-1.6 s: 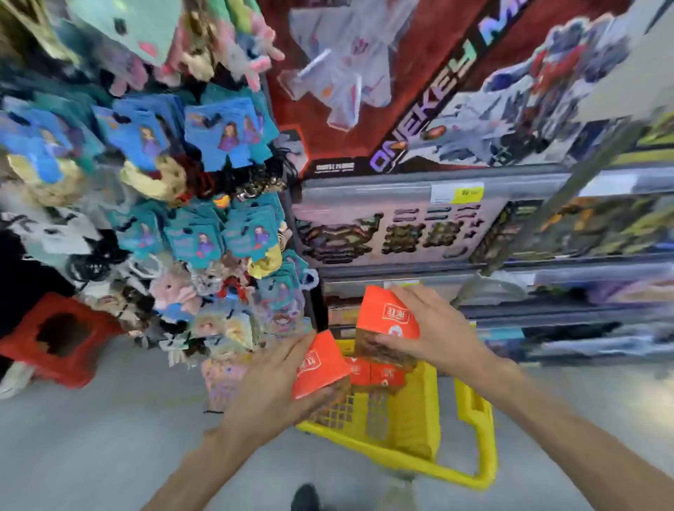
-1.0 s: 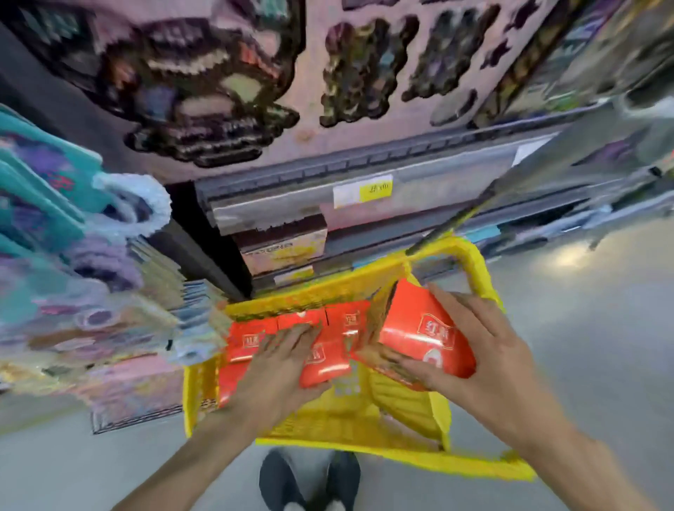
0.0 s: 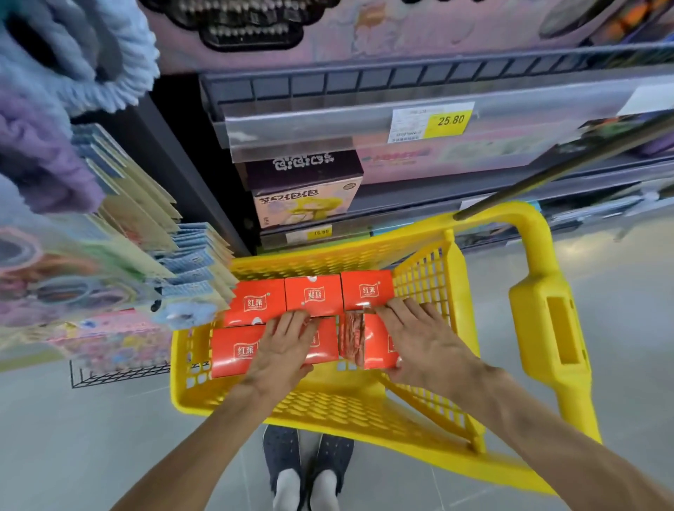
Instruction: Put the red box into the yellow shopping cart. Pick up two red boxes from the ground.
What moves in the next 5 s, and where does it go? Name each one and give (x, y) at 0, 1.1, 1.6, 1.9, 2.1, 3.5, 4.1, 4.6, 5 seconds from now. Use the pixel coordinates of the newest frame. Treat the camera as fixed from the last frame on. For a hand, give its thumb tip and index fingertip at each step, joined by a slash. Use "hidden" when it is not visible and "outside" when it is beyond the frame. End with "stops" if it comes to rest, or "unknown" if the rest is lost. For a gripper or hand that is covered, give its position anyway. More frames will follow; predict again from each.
red box: (314, 340) (326, 355) hidden hidden hidden hidden hidden hidden hidden
left hand: (309, 375)/(311, 324) (349, 365)/(349, 312) unknown
right hand: (386, 375)/(378, 309) (397, 379)/(399, 318) unknown

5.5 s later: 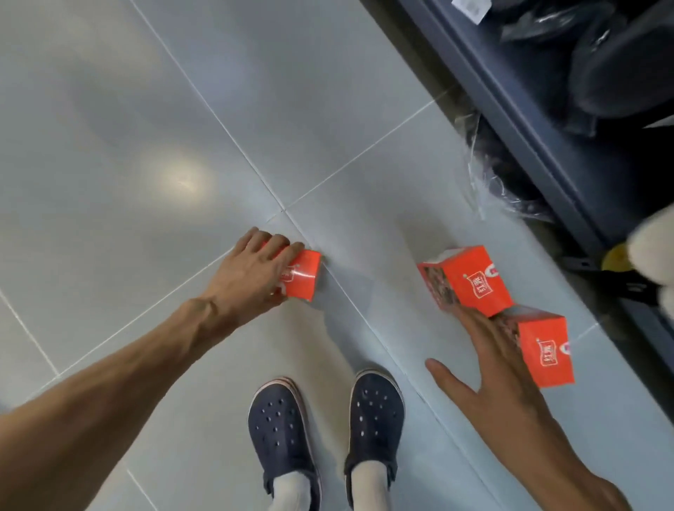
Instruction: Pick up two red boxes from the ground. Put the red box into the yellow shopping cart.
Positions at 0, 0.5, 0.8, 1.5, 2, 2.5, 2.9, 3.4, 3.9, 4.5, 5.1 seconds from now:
red box: (299, 274) (297, 317) (277, 321) hidden hidden hidden hidden hidden hidden hidden hidden
left hand: (281, 295)/(297, 245) (307, 353)/(289, 287) (293, 358)/(270, 287) unknown
right hand: (429, 364)/(452, 305) (443, 286)/(495, 262) (436, 283)/(488, 256) unknown

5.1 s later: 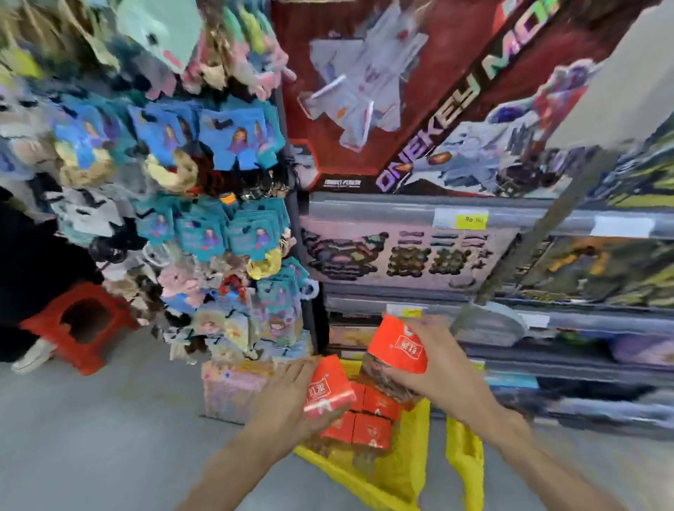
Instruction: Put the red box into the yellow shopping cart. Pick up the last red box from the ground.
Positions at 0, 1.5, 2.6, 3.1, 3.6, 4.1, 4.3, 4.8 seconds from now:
red box: (327, 388) (340, 373) hidden hidden hidden hidden hidden hidden
red box: (395, 358) (366, 379) hidden hidden hidden hidden hidden hidden
left hand: (347, 407)/(321, 361) (340, 389)/(344, 353) outside outside unknown
right hand: (383, 368)/(401, 323) (363, 396)/(367, 360) outside unknown

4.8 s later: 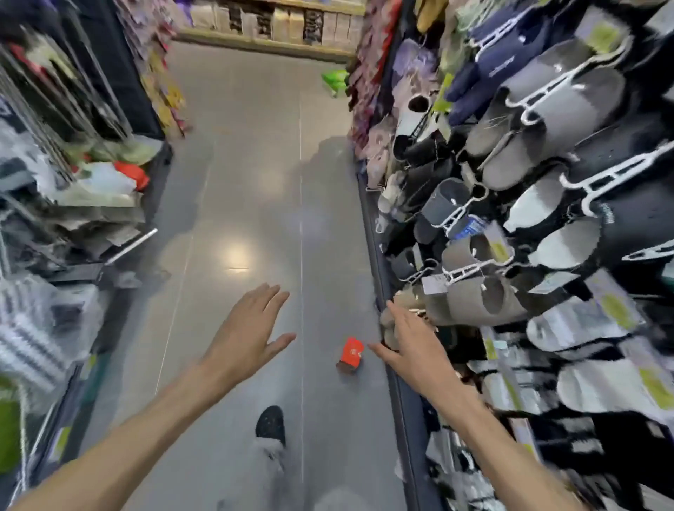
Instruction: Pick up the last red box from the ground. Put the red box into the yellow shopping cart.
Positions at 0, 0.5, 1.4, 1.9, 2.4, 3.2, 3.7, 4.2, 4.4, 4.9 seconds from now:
red box: (351, 355) (351, 355) (304, 291) (102, 190) hidden hidden hidden hidden hidden hidden
left hand: (294, 331)/(283, 296) (306, 324)/(298, 307) (247, 304)/(235, 290) outside unknown
right hand: (371, 343)/(389, 305) (340, 332)/(355, 330) (294, 292)/(309, 283) (94, 204)/(89, 153) unknown

